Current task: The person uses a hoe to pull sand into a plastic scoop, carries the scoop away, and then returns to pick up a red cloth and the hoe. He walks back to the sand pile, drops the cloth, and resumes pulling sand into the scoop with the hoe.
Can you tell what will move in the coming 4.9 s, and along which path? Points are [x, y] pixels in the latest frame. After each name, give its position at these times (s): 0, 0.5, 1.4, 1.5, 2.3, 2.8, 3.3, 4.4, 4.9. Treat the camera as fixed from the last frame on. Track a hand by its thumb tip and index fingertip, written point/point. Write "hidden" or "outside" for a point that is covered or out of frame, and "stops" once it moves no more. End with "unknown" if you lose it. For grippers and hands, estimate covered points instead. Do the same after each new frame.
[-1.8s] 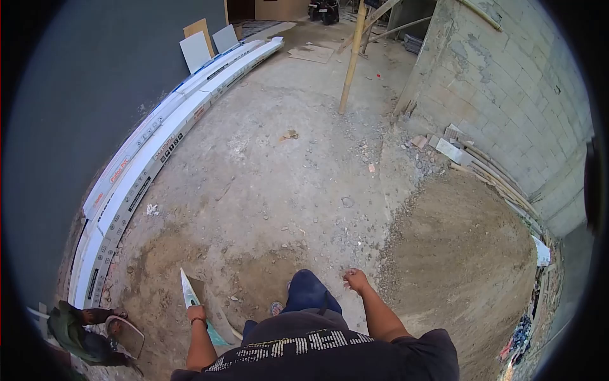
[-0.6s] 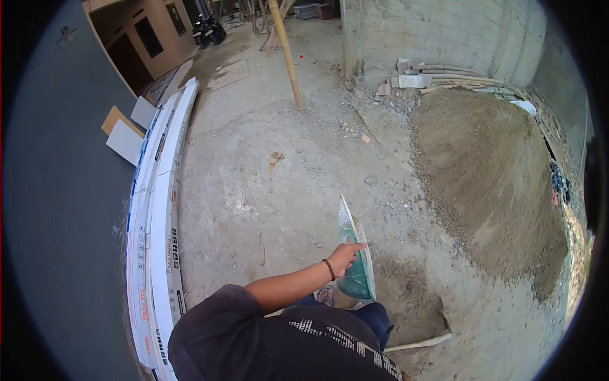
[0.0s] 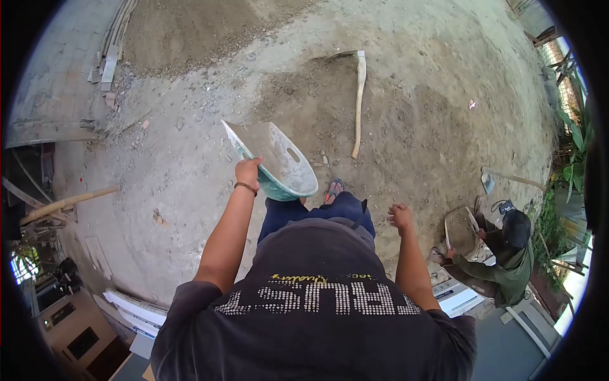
pale green plastic scoop: [274, 162] [289, 134] [293, 145] [296, 143] [300, 139] stops
wooden-handled hoe: [360, 95] [360, 95] [360, 95] [360, 95] [344, 100] [362, 85] [345, 93] [358, 78] [341, 85]
left hand: [262, 157]/[259, 159] [255, 139]/[248, 129] [280, 112]/[283, 111] [285, 113]/[287, 111] [320, 111]/[313, 108] [337, 127]/[332, 126] [316, 128]/[312, 127] [342, 113]/[338, 113] [327, 123]/[323, 124]
right hand: [391, 207]/[391, 205] [401, 235]/[401, 234] [356, 134]/[360, 136] [357, 129]/[361, 130] [343, 83]/[344, 85] [365, 82]/[369, 84] [349, 95]/[354, 99] [357, 82]/[365, 83] [338, 96]/[347, 97]

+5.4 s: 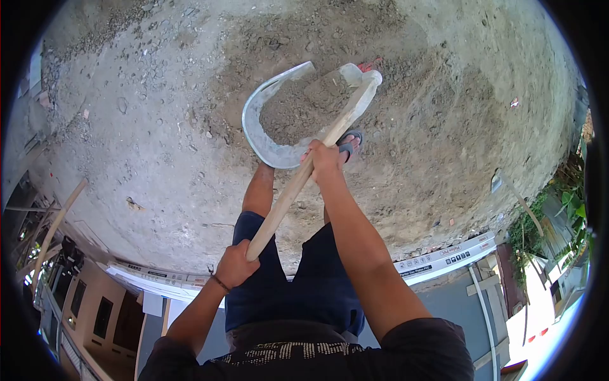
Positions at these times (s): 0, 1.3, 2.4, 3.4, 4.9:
wooden-handled hoe: [325, 145] [310, 165] [404, 151] [420, 122] [413, 155]
left hand: [257, 260]/[250, 252] [238, 272]/[232, 265] [360, 228]/[349, 217] [355, 186]/[348, 172] [354, 264]/[346, 247]
right hand: [311, 144]/[315, 144] [294, 167]/[299, 166] [397, 133]/[402, 135] [419, 106]/[426, 109] [387, 170]/[398, 161]

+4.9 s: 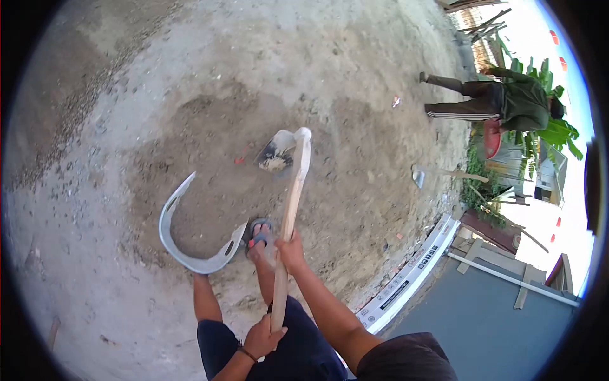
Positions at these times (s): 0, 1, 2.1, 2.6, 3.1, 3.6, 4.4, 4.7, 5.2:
wooden-handled hoe: [289, 219] [328, 180] [319, 185] [318, 188] [319, 188] [324, 185] [306, 177] stops
red cloth scrap: [239, 161] [248, 149] [187, 173] [65, 235] hidden hidden outside [324, 371] [301, 306]
left hand: [286, 328]/[274, 318] [246, 159]/[242, 160] [169, 160]/[168, 164] unknown
right hand: [276, 242]/[285, 229] [376, 231]/[367, 211] [361, 242]/[360, 213] [376, 280]/[379, 261] [378, 271]/[381, 259] [372, 280]/[390, 266] outside [384, 378]/[387, 370] [336, 298]/[337, 291]

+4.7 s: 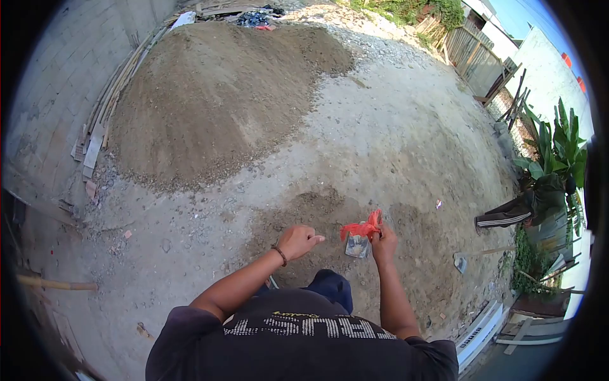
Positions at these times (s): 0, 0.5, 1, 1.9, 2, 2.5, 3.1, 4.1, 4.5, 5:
red cloth scrap: [363, 228] [358, 257] [358, 163] [379, 103] [377, 93] outside hidden hidden hidden hidden
left hand: [322, 239]/[308, 242] [255, 193]/[260, 188] [227, 114]/[225, 116] [288, 44]/[286, 46] [292, 39]/[290, 41] [303, 95]/[300, 98] [354, 123]/[358, 129] [305, 175]/[309, 191] [303, 198]/[313, 199] [306, 306]/[308, 300]
right hand: [377, 232]/[377, 228] [372, 253]/[372, 252] [370, 166]/[370, 169] [390, 99]/[391, 103] [386, 89]/[388, 91] outside [308, 68]/[301, 74] [200, 127]/[201, 128] [144, 211]/[143, 216] [189, 319]/[189, 320]

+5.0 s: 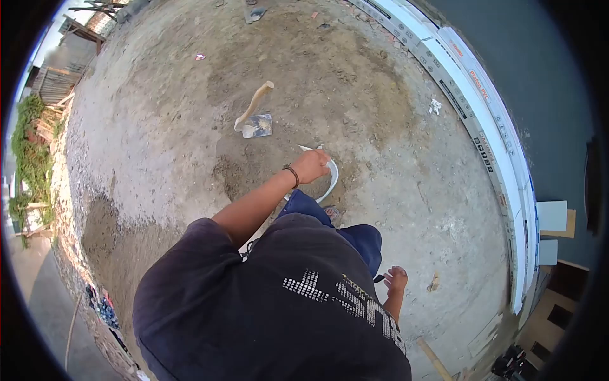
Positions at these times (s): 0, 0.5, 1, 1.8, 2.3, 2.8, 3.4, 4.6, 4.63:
wooden-handled hoe: [252, 107] [252, 107] [257, 108] [269, 123] [257, 122] [267, 139] [293, 159] [274, 143] [278, 145]
left hand: [327, 170]/[320, 170] [248, 178]/[246, 187] [270, 85]/[273, 88] [313, 143]/[310, 149] [290, 138]/[286, 144] [298, 147]/[298, 155] [337, 192]/[337, 201] [299, 159]/[299, 164] [306, 165]/[305, 170]
right hand: [393, 268]/[395, 266] [396, 149]/[397, 148] [324, 88]/[324, 90] [261, 134]/[261, 132] [246, 131]/[250, 128] [259, 148]/[261, 145] [285, 169]/[286, 165] [261, 150]/[262, 148] [265, 153]/[268, 151]

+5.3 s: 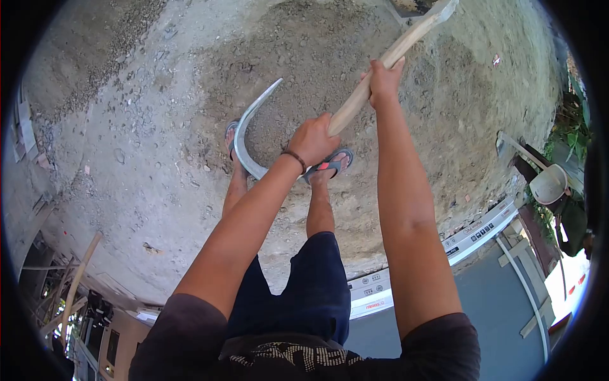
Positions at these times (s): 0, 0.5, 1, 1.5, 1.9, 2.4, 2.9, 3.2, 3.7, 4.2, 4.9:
wooden-handled hoe: [392, 57] [387, 56] [354, 123] [348, 107] [393, 30] [393, 54] [388, 86] [427, 88] [481, 92] [480, 67] [477, 62]
left hand: [336, 136]/[328, 127] [359, 144]/[348, 137] [301, 253]/[292, 242] [257, 239]/[252, 231] [377, 101]/[366, 96] [360, 151]/[349, 142] [360, 188]/[353, 185] [390, 162]/[387, 124] [469, 113]/[457, 101] [484, 82]/[469, 72] [494, 86]/[477, 76]
right hand: [372, 61]/[400, 58] [368, 79]/[395, 65] [347, 103]/[349, 105] [339, 102]/[349, 99] [378, 49]/[402, 38] [365, 86]/[392, 75] [363, 123]/[385, 116] [384, 228]/[383, 228] [401, 268]/[401, 261] [398, 293]/[395, 286] [392, 350]/[391, 336]

